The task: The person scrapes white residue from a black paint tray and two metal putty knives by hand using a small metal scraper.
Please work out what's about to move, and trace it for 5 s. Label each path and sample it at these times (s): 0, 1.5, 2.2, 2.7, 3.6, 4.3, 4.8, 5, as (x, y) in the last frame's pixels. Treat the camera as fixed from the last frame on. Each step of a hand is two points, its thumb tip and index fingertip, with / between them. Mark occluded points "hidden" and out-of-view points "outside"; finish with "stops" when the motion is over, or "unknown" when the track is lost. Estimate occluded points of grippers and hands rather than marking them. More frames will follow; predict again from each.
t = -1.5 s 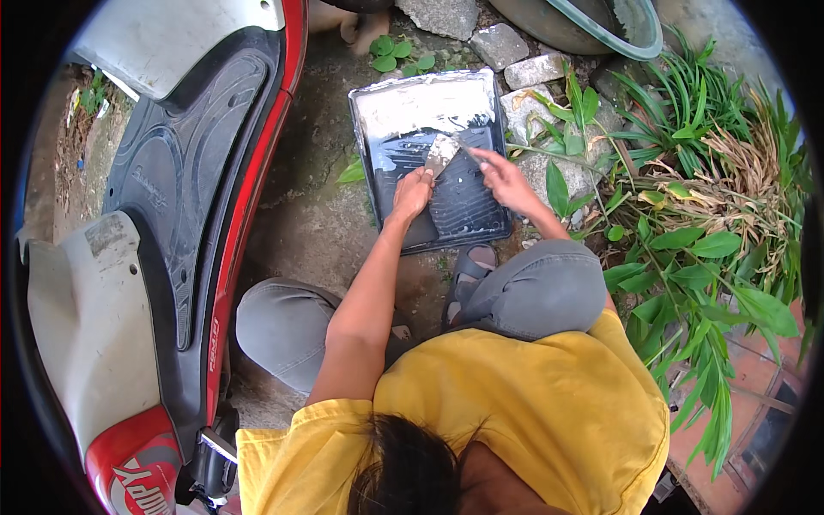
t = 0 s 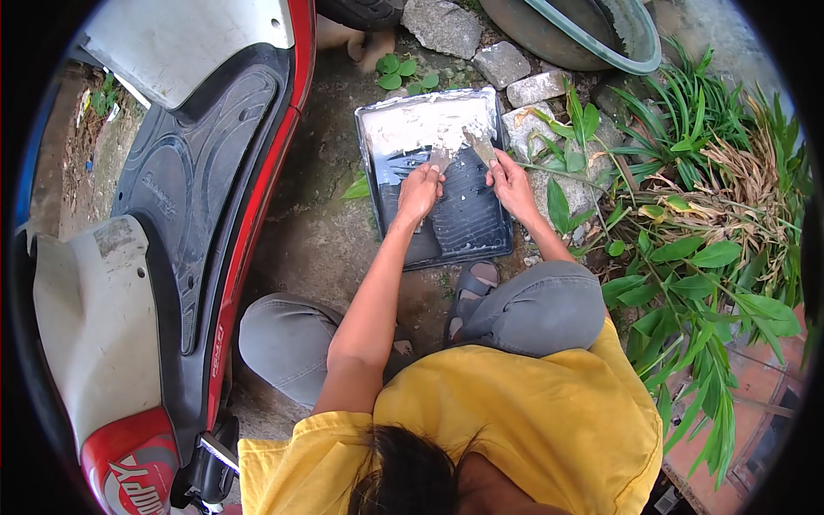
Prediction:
metal putty knife with white residue: (438, 162) (434, 163) (444, 182) (441, 187) stops
metal scraper with dark blue handle: (487, 153) (472, 154) (482, 166) (477, 183) (479, 180) (475, 180) (473, 186) (481, 181)
left hand: (434, 163)/(441, 179) (432, 162)/(434, 180) (438, 185)/(437, 202) stops
right hand: (492, 160)/(486, 148) (482, 166)/(474, 148) (500, 188)/(480, 165) (491, 204)/(472, 180) (491, 202)/(473, 179) (489, 200)/(472, 179) (490, 208)/(471, 186) (493, 202)/(475, 180)

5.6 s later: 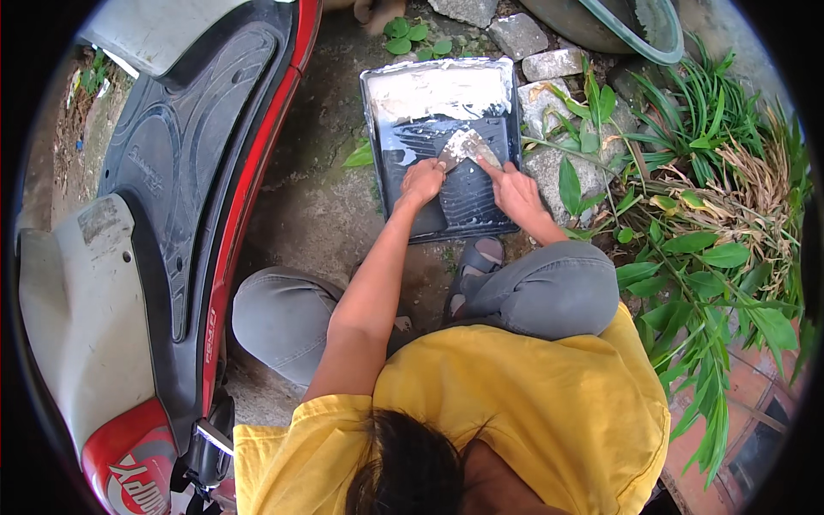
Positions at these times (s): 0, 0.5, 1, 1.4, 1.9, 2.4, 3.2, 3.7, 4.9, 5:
metal putty knife with white residue: (449, 157) (450, 157) (447, 147) (445, 139) (430, 139) (433, 140) (422, 138) stops
metal scraper with dark blue handle: (485, 154) (483, 157) (481, 141) (483, 144) (491, 108) (471, 93) (471, 92) (453, 101) (474, 88) (497, 89)
left hand: (442, 162)/(441, 175) (444, 160)/(443, 177) (444, 149)/(444, 166) (445, 138)/(445, 154) (424, 144)/(426, 163) (428, 140)/(429, 159) (417, 139)/(421, 156) (418, 138)/(422, 155) (418, 146)/(418, 151) (418, 142)/(418, 148)
right hand: (498, 178)/(480, 155) (496, 183)/(477, 157) (496, 166)/(482, 141) (499, 175)/(484, 145) (511, 121)/(498, 105) (504, 96)/(477, 85) (496, 100)/(476, 87) (471, 94)/(470, 95) (489, 80)/(477, 77) (506, 85)/(503, 84)

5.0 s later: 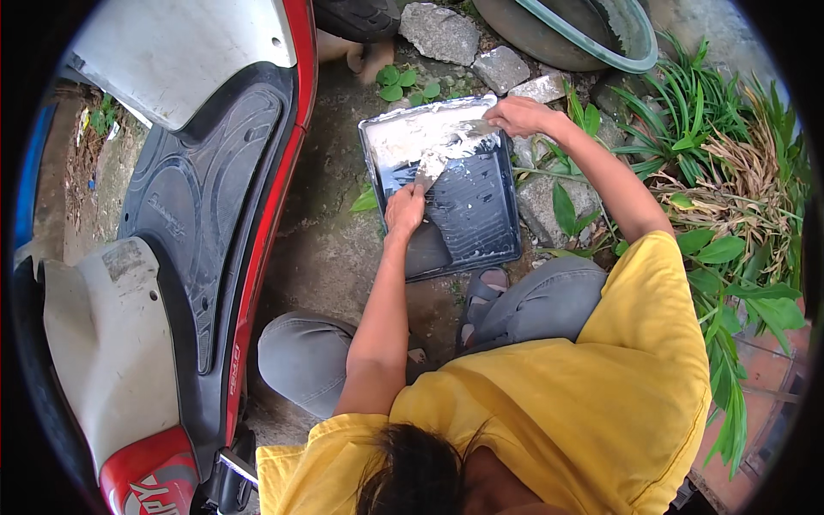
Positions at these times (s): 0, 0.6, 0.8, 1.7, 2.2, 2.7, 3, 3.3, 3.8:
metal putty knife with white residue: (425, 180) (423, 177) (424, 177) (406, 176) (406, 178) (413, 176) stops
metal scraper with dark blue handle: (487, 125) (464, 135) (469, 137) (463, 165) (457, 166) (466, 165) stops
left hand: (418, 183)/(419, 188) (419, 182)/(418, 187) (417, 180)/(416, 185) (403, 179)/(405, 190) (402, 179)/(404, 194) (412, 184)/(413, 184) stops
right hand: (494, 120)/(491, 119) (482, 137)/(480, 135) (484, 132)/(481, 131) (474, 166)/(468, 157) (460, 167)/(466, 152) (465, 163)/(472, 155) stops

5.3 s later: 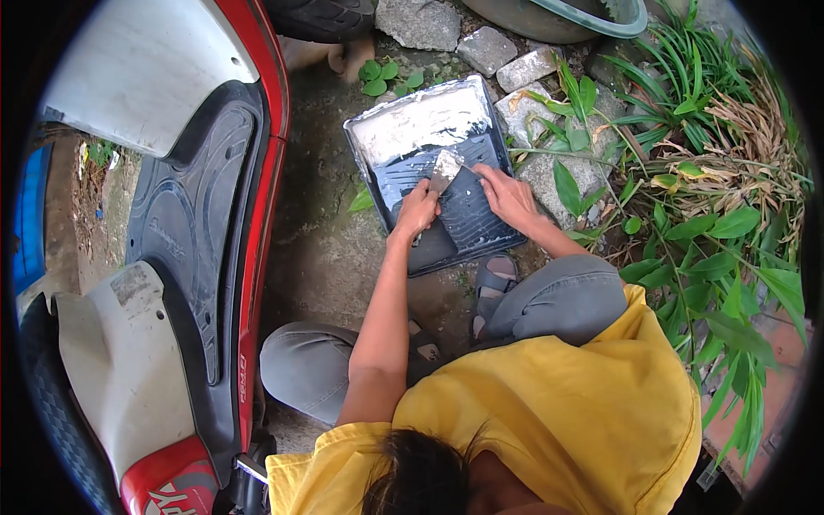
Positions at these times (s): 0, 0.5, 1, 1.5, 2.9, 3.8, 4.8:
metal scraper with dark blue handle: (475, 171) (478, 165) (467, 156) (427, 125) (452, 148) (477, 164) (461, 180)
right hand: (488, 179)/(479, 163) (492, 184)/(481, 167) (485, 163)/(473, 152) (451, 113)/(437, 114) (470, 150)/(460, 146) (487, 166)/(477, 153) (476, 196)/(457, 171)

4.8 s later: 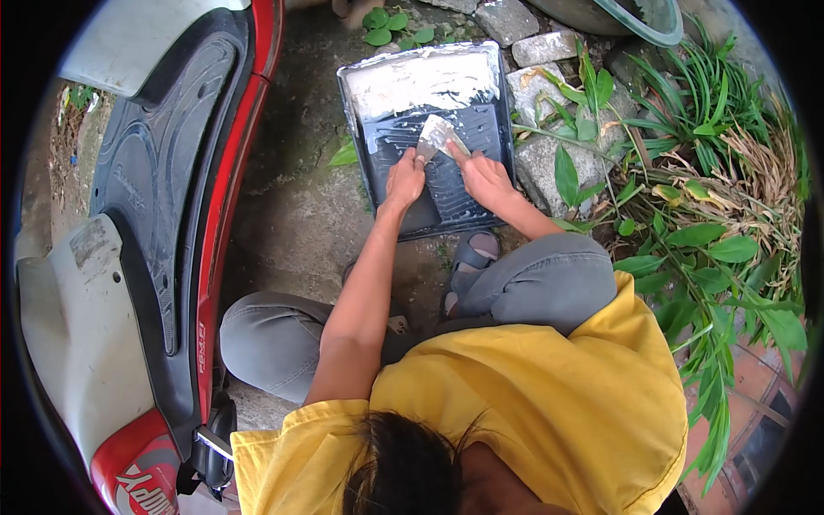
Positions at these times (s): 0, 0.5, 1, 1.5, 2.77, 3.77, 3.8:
metal scraper with dark blue handle: (453, 147) (449, 142) (457, 145) (448, 137) (458, 127) (487, 155) (487, 155)
right hand: (466, 165)/(450, 137) (461, 160)/(447, 132) (464, 167)/(449, 136) (458, 151)/(445, 128) (468, 133)/(456, 115) (501, 154)/(489, 148) (499, 153)/(487, 146)

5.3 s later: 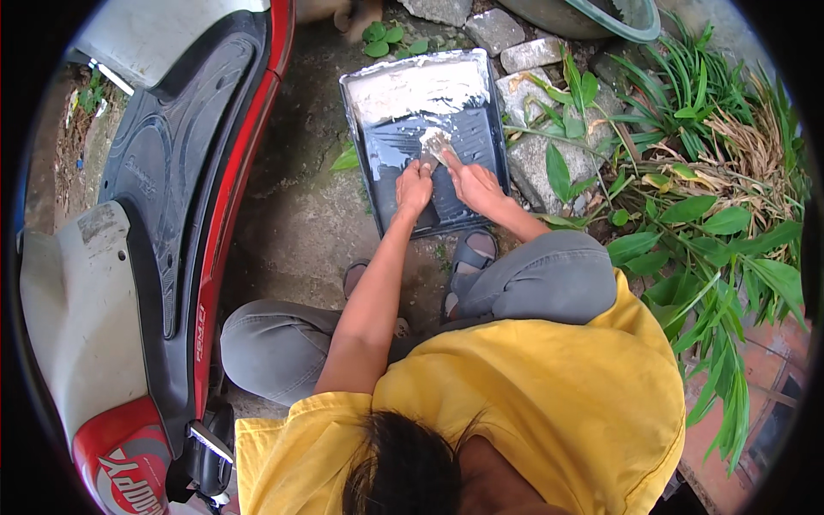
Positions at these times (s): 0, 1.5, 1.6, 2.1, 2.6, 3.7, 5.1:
metal putty knife with white residue: (427, 158) (429, 138) (430, 138) (430, 134) (435, 133) (426, 132) (434, 127)
metal scraper with dark blue handle: (444, 152) (465, 124) (459, 130) (481, 132) (472, 139) (455, 131) (507, 110)
left hand: (429, 164)/(428, 171) (426, 143)/(425, 152) (426, 143)/(426, 151) (430, 136)/(435, 142) (435, 136)/(439, 142) (432, 129)/(435, 135) (435, 129)/(437, 135)
right hand: (456, 171)/(449, 150) (477, 133)/(465, 118) (475, 134)/(463, 119) (486, 127)/(477, 114) (481, 131)/(471, 118) (477, 151)/(463, 128) (515, 104)/(504, 87)

